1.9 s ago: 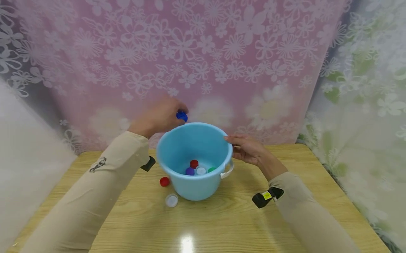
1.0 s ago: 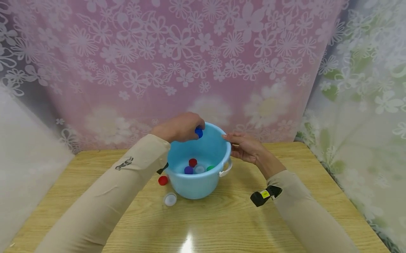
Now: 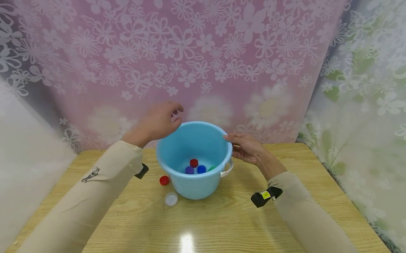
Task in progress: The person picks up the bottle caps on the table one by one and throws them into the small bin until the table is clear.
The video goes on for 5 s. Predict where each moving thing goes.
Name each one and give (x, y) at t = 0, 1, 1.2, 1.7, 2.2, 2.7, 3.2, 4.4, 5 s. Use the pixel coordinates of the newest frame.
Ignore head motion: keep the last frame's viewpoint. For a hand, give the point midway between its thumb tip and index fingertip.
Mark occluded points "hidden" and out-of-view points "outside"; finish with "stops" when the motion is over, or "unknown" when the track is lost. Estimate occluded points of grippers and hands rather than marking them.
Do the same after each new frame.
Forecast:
red bottle cap: (164, 181) (164, 181) (164, 181) (163, 180) (164, 180) (163, 181) (163, 181) (151, 128) (183, 140)
left hand: (186, 116) (161, 164) (167, 175) (172, 177) (173, 181) (171, 182) (171, 182) (162, 129) (193, 143)

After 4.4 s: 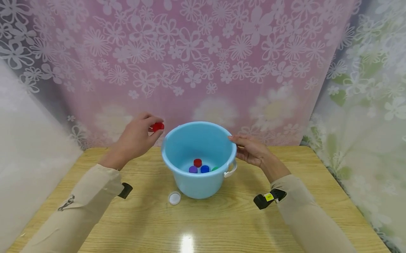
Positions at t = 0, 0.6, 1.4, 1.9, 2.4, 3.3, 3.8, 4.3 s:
red bottle cap: (158, 127) (189, 140) (205, 151) hidden hidden hidden hidden hidden
left hand: (168, 128) (198, 143) (215, 153) (210, 150) (174, 134) (172, 184) (181, 196) (179, 197)

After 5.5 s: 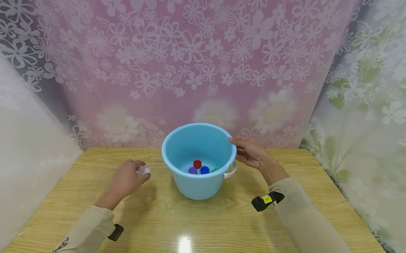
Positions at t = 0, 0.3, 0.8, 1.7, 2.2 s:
white bottle cap: (144, 171) (134, 157) (151, 128) (201, 131) (202, 141)
left hand: (152, 170) (143, 156) (158, 127) (207, 132) (208, 141)

